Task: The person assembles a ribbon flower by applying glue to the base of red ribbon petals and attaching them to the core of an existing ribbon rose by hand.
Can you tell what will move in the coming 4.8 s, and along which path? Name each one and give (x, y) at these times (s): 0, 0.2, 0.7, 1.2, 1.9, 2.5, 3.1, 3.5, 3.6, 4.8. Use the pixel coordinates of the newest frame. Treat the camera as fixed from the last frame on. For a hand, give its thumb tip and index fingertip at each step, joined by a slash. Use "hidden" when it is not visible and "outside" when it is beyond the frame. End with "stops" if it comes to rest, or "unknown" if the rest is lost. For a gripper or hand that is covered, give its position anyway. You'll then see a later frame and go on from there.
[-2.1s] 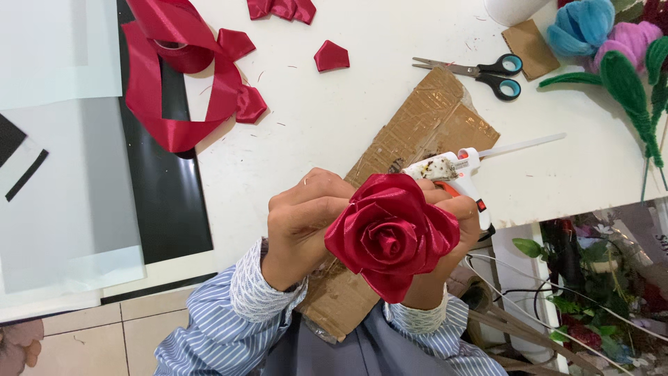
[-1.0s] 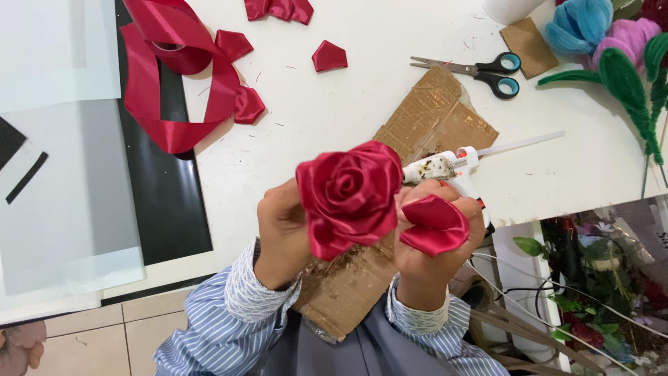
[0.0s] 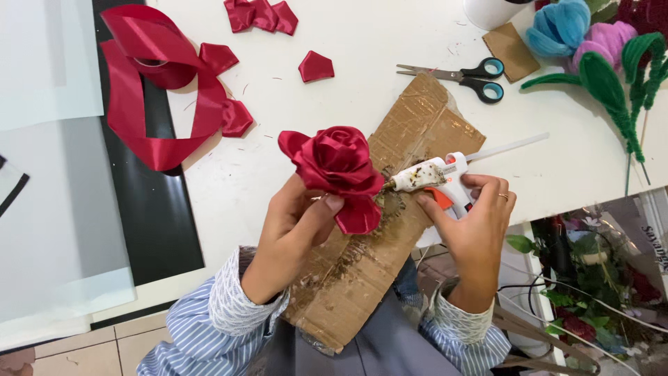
red ribbon rose: (333, 163) (347, 161) (350, 161) (355, 164) (367, 169) (373, 170) (374, 171) (376, 172) stops
red ribbon petal: (357, 215) (367, 212) (373, 205) (379, 205) (388, 209) (389, 214) (390, 215) stops
white hot glue gun with orange trigger: (438, 178) (438, 178) (447, 183) (470, 191) (462, 190) (477, 198) (474, 199) (473, 199) (473, 199) (480, 198)
left hand: (334, 200)/(345, 180) (346, 196)/(358, 176) (358, 198)/(363, 164) (363, 207)/(362, 176) (372, 213)/(375, 184) (371, 208)/(378, 191) (369, 211)/(374, 202) (371, 211)/(379, 198) (370, 211)/(379, 198) (371, 214)/(377, 205)
right hand: (423, 199)/(467, 181) (430, 208)/(463, 185) (442, 213)/(469, 190) (447, 214)/(483, 191) (434, 215)/(463, 198) (447, 218)/(488, 199) (447, 218)/(475, 230) (449, 217)/(474, 224) (450, 218)/(474, 228) (455, 218)/(481, 212)

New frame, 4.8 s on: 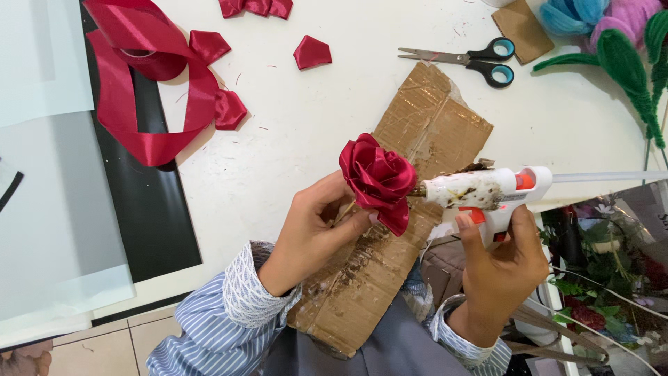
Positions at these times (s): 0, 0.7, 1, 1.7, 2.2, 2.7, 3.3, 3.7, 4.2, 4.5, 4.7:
white hot glue gun with orange trigger: (487, 193) (519, 197) (493, 212) (479, 210) (485, 217) (488, 222) (485, 220) (477, 219) (487, 221) stops
right hand: (461, 214)/(488, 206) (480, 214)/(518, 202) (466, 228)/(503, 209) (453, 225)/(492, 217) (464, 232)/(495, 238) (465, 235)/(496, 248) (462, 233)/(493, 248) (459, 229)/(492, 222) (465, 234)/(497, 249) (468, 235)/(498, 234) (465, 236)/(499, 248)

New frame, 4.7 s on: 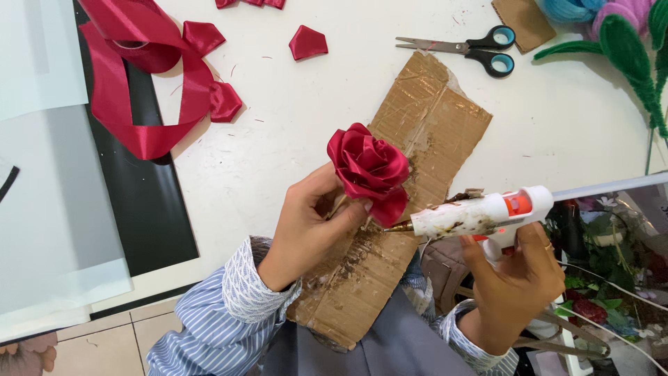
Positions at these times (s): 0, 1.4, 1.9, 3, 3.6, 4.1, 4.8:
red ribbon rose: (367, 163) (361, 166) (355, 164) (358, 161) (378, 177) (385, 186) (386, 194)
red ribbon petal: (388, 207) (402, 215) (399, 233) (388, 226) (414, 224) (433, 222) (433, 230)
white hot glue gun with orange trigger: (481, 216) (446, 146) stops
left hand: (365, 200)/(375, 185) (381, 212)/(375, 193) (367, 218)/(373, 205) (339, 196)/(350, 207) (346, 199)/(356, 219) (358, 208)/(363, 220) (365, 214)/(371, 219)
right hand: (463, 229)/(498, 241) (395, 212)/(409, 205) (395, 228)/(408, 223) (380, 219)/(405, 236) (398, 210)/(421, 233) (417, 213)/(433, 230) (408, 222)/(432, 223)

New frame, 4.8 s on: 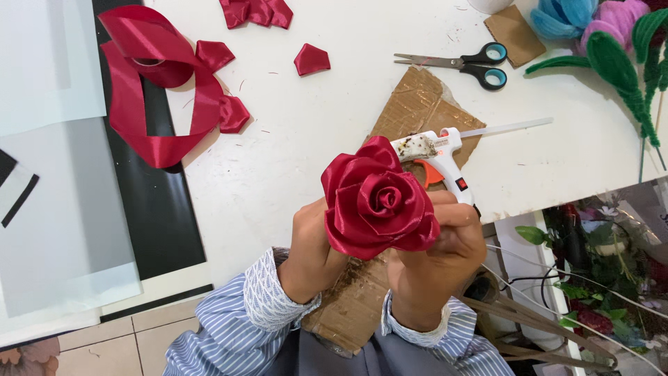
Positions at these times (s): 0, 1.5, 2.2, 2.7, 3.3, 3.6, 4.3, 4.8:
red ribbon rose: (378, 198) (356, 230) (349, 224) (356, 216) (379, 235) (379, 239) (330, 193) (362, 201)
left hand: (360, 217)/(365, 222) (366, 234)/(358, 206) (369, 239)/(358, 211) (363, 227)/(351, 198) (368, 231)/(372, 212) (367, 232)/(370, 219) (359, 217)/(363, 209) (335, 218)/(353, 232)
right hand: (397, 223)/(420, 224) (382, 259)/(429, 250) (397, 259)/(434, 255) (490, 264)/(499, 216) (414, 221)/(418, 204) (418, 214)/(430, 208) (383, 225)/(406, 204) (379, 217)/(406, 224)

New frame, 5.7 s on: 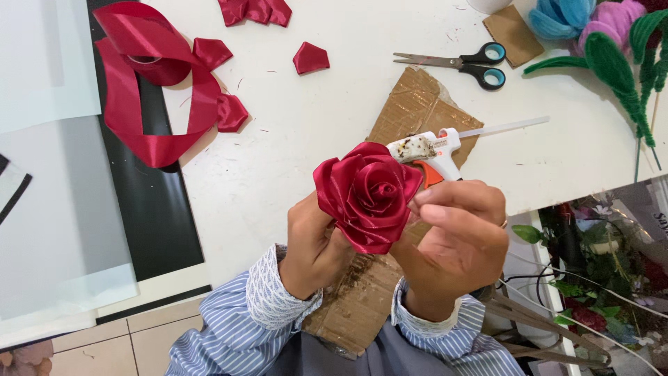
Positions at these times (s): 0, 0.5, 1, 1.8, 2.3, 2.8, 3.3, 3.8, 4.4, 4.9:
red ribbon rose: (367, 195) (370, 197) (371, 196) (374, 191) (369, 198) (366, 189) (367, 190) (367, 196) (356, 213) (343, 218)
left hand: (349, 227)/(364, 209) (348, 225)/(363, 208) (352, 233)/(367, 201) (347, 224)/(365, 212) (341, 216)/(359, 212) (342, 211)/(355, 206) (352, 196)/(363, 192) (344, 212)/(356, 208) (329, 219)/(354, 209) (322, 214)/(352, 197)
right hand: (378, 218)/(430, 216) (388, 222)/(410, 232) (388, 227)/(408, 226) (383, 224)/(411, 223) (384, 214)/(409, 220) (354, 228)/(378, 225) (365, 232)/(375, 227) (349, 242)/(384, 229) (502, 281)/(479, 262) (361, 255)/(394, 245)

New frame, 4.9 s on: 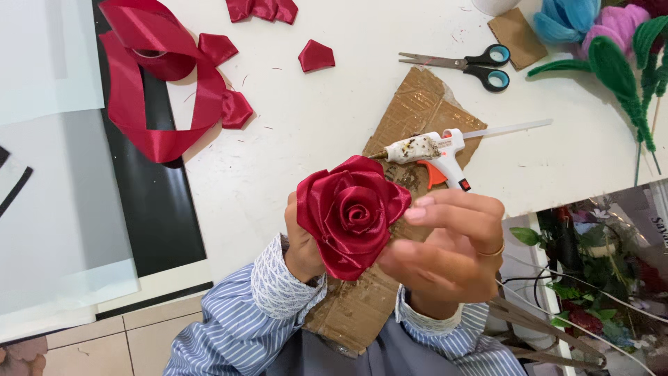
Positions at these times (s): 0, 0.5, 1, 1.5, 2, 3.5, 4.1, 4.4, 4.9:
red ribbon rose: (352, 215) (364, 209) (368, 209) (368, 210) (367, 212) (375, 237) (381, 248) (376, 243) (357, 236)
left hand: (332, 210)/(360, 194) (333, 217)/(367, 189) (346, 209)/(365, 207) (360, 204)/(373, 192) (363, 205)/(373, 189) (362, 243)/(374, 214) (358, 240)/(374, 227) (360, 240)/(381, 219) (348, 242)/(363, 198)
right hand: (372, 252)/(406, 242) (377, 228)/(387, 226) (407, 208)/(401, 220) (391, 234)/(382, 232) (372, 227)/(383, 231) (400, 260)/(463, 241) (404, 261)/(438, 237) (401, 256)/(443, 224) (456, 255)/(440, 248)

